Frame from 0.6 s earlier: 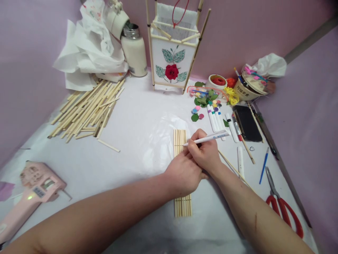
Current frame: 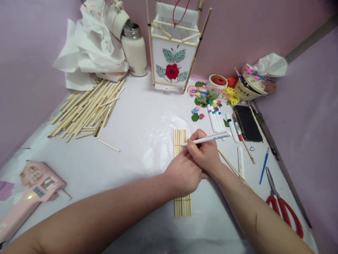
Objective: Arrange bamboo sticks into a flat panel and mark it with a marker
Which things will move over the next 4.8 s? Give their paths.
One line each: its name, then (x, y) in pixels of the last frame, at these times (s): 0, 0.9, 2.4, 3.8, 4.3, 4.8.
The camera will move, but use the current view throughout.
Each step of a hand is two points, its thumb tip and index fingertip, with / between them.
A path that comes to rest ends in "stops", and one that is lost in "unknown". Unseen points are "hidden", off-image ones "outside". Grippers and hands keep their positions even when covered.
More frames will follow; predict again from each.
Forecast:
white marker pen: (206, 139) (205, 139) (205, 140) (229, 127) (227, 130) (248, 173)
left hand: (208, 173)/(204, 167) (208, 173)/(204, 166) (208, 173)/(203, 167) (209, 174)/(209, 154) (213, 181)/(210, 176) (207, 191)/(196, 172)
right hand: (190, 142)/(193, 146) (189, 142)/(192, 146) (189, 143)/(192, 147) (214, 123)/(216, 128) (209, 129)/(211, 134) (241, 165)/(227, 154)

